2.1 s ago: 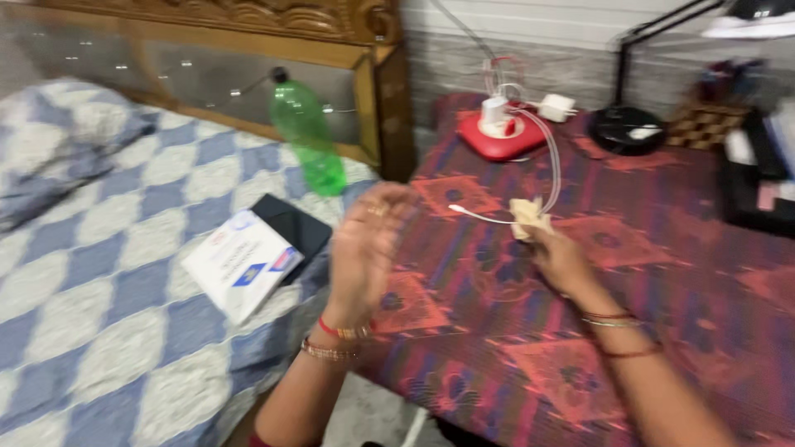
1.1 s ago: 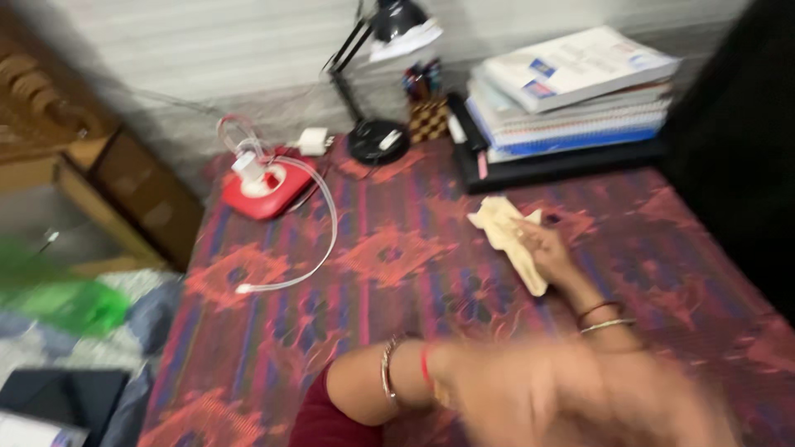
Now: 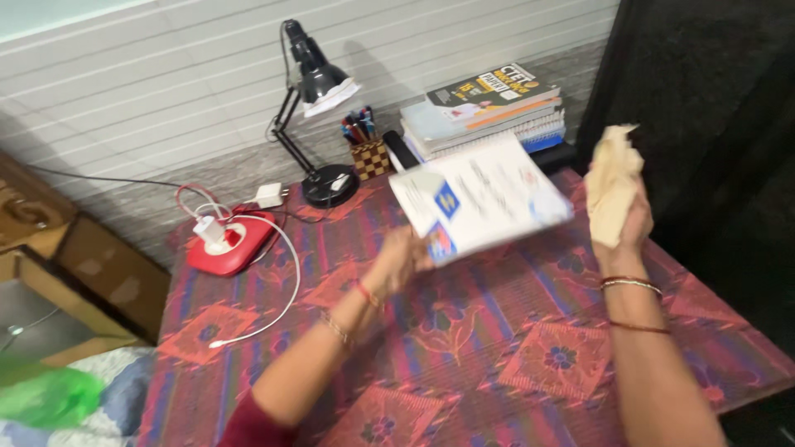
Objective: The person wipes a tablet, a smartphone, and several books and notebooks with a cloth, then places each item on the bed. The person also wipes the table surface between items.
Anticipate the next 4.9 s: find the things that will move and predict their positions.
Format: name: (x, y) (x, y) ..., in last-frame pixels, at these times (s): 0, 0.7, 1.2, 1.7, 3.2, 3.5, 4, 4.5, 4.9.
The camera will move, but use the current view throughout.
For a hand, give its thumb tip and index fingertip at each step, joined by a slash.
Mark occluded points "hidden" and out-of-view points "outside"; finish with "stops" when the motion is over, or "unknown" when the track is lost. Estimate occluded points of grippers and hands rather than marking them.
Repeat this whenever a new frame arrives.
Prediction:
cream cloth: (612, 184) (473, 213) (544, 223) (548, 291) (449, 371) (478, 284) (385, 311) (383, 310) (420, 300)
white paperback with blue labels: (482, 199) (479, 267) (485, 240) (452, 312) (469, 309) (368, 373) outside outside outside
left hand: (431, 233)/(438, 231) (428, 303)/(430, 302) (440, 260)/(435, 231) (405, 337)/(434, 324) (411, 348)/(426, 315) (329, 388)/(334, 361) outside outside (111, 394)/(75, 384)
right hand: (624, 182)/(612, 165) (479, 235)/(480, 217) (546, 211)/(549, 197) (543, 271)/(532, 265) (456, 362)/(452, 330) (475, 262)/(482, 270) (370, 289)/(375, 280) (371, 296)/(375, 286) (412, 280)/(406, 284)

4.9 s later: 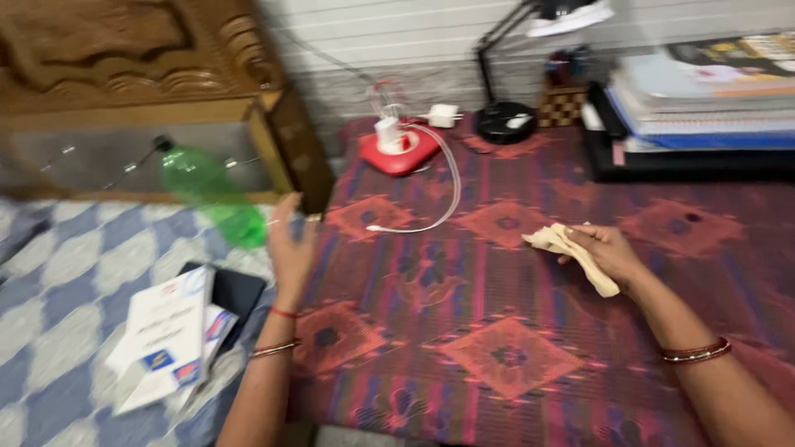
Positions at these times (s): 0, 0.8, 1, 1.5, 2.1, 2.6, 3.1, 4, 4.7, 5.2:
cream cloth: (571, 255) (683, 246) (689, 245) outside (780, 321) (673, 291) (602, 217) outside (545, 267) (718, 258)
dark olive CTET book: (733, 55) outside outside outside (719, 236) (689, 241) (707, 232) (717, 251) (631, 267) (621, 266)
left hand: (314, 221)/(293, 203) (728, 72)/(725, 75) (741, 64)/(735, 69) (734, 134)/(744, 123) (641, 293)/(660, 258) (606, 290)/(617, 253) (621, 284)/(622, 229) (620, 231)/(623, 220) (540, 211)/(545, 232) (539, 209)/(543, 227)
right hand: (572, 232)/(560, 235) (698, 220)/(691, 220) (706, 221)/(700, 221) outside (772, 279)/(761, 287) (666, 257)/(688, 229) (600, 214)/(597, 184) outside (553, 255)/(561, 239) (719, 272)/(716, 260)

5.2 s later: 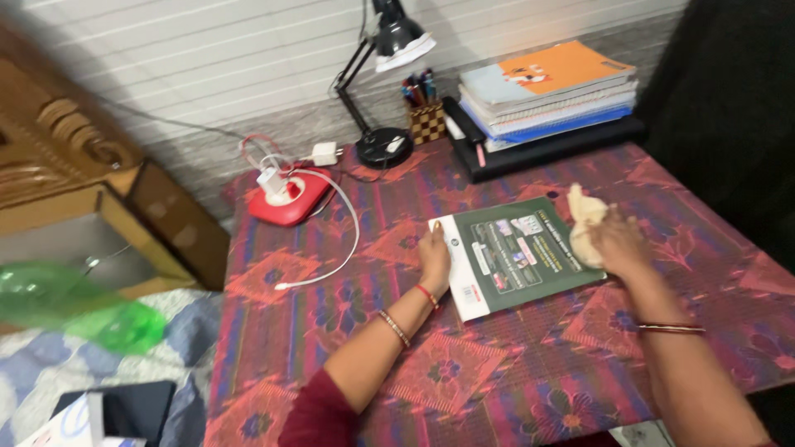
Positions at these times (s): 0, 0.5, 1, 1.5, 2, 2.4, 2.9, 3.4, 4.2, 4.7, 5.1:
cream cloth: (584, 223) (495, 210) (425, 232) (445, 224) (539, 228) (535, 221) (537, 220) (525, 222) (551, 231) (550, 195) (601, 200)
dark olive CTET book: (517, 255) (326, 280) outside outside stops
orange and pale blue notebook: (547, 73) (547, 73) (547, 73) (547, 73) (547, 73) (547, 73) (555, 70) (548, 63) (558, 241) (551, 244) (539, 236)
left hand: (437, 224)/(446, 239) (233, 304)/(255, 302) outside (150, 328)/(127, 327) (497, 144)/(493, 135) (502, 106)/(496, 81) (487, 90)/(487, 93) (504, 77)/(508, 73) (485, 263)/(492, 258) (474, 258)/(481, 254) (495, 247)/(490, 231)
right hand: (588, 234)/(583, 224) (497, 223)/(501, 220) (424, 240)/(424, 238) (456, 225)/(457, 221) (535, 233)/(544, 208) (534, 227)/(539, 202) (533, 224)/(538, 202) (533, 224)/(532, 208) (565, 249)/(558, 227) (549, 215)/(553, 190) (612, 210)/(613, 194)

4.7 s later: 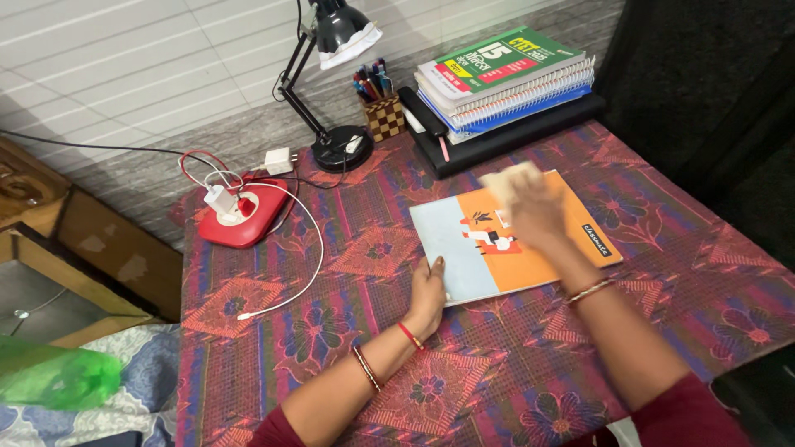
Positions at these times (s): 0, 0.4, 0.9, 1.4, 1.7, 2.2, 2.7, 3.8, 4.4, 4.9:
cream cloth: (509, 186) (560, 186) (603, 154) (457, 313) (504, 202) (553, 194) (399, 245) (369, 291) (537, 194) (535, 190)
orange and pale blue notebook: (514, 238) (502, 231) (541, 252) (530, 279) (524, 284) (532, 285) (268, 352) outside hidden hidden
bright green CTET book: (501, 63) (501, 63) (501, 63) (501, 63) (501, 63) (501, 63) (501, 63) (501, 63) (501, 63) (516, 46)
left hand: (440, 260)/(447, 255) (458, 250)/(452, 233) (440, 275)/(484, 262) (447, 281)/(464, 247) (450, 291)/(480, 274) (451, 313)/(484, 294) (213, 414)/(198, 394) (159, 359)/(111, 357) (480, 109)/(473, 89) (475, 84)/(470, 74)
right hand: (511, 207)/(512, 181) (572, 195)/(572, 178) (614, 171)/(599, 161) (465, 317)/(456, 286) (518, 222)/(500, 198) (559, 194)/(552, 181) (391, 241)/(382, 236) (378, 282)/(365, 276) (547, 192)/(538, 181) (542, 186)/(530, 177)

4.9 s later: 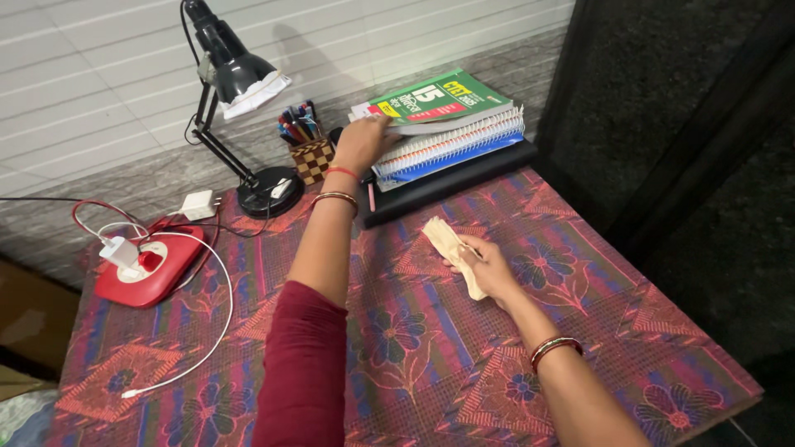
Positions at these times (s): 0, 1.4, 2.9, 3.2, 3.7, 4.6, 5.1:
cream cloth: (452, 252) hidden (486, 317) (363, 371) (414, 261) (391, 299) (276, 325)
bright green CTET book: (432, 102) (437, 360) (401, 354) (424, 345) (414, 350) outside hidden
left hand: (394, 137)/(389, 127) (365, 403)/(377, 353) (339, 287)/(354, 302) (337, 293)/(356, 306) (336, 295)/(353, 301) (118, 420)/(156, 401) unknown
right hand: (459, 249)/(449, 238) (384, 389)/(368, 356) (503, 323)/(497, 296) (392, 401)/(386, 357) (416, 278)/(417, 248) (398, 306)/(396, 292) (283, 339)/(281, 320)

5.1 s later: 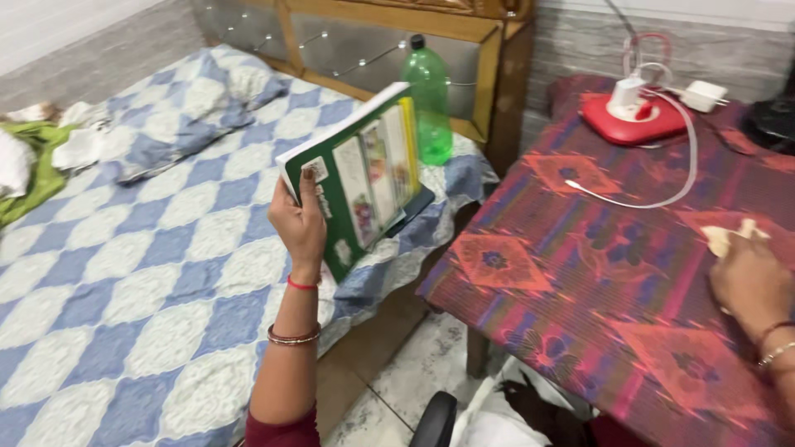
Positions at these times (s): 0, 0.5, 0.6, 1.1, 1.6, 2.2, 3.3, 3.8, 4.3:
cream cloth: (729, 237) (725, 232) (726, 234) outside outside outside outside outside outside
bright green CTET book: (358, 180) (339, 193) (345, 194) (397, 194) hidden hidden hidden hidden hidden
left hand: (312, 175)/(313, 173) (386, 207)/(376, 184) (413, 195)/(401, 182) outside outside outside outside outside outside
right hand: (727, 252)/(736, 238) (721, 253)/(726, 241) (723, 256)/(731, 238) outside outside outside outside outside outside

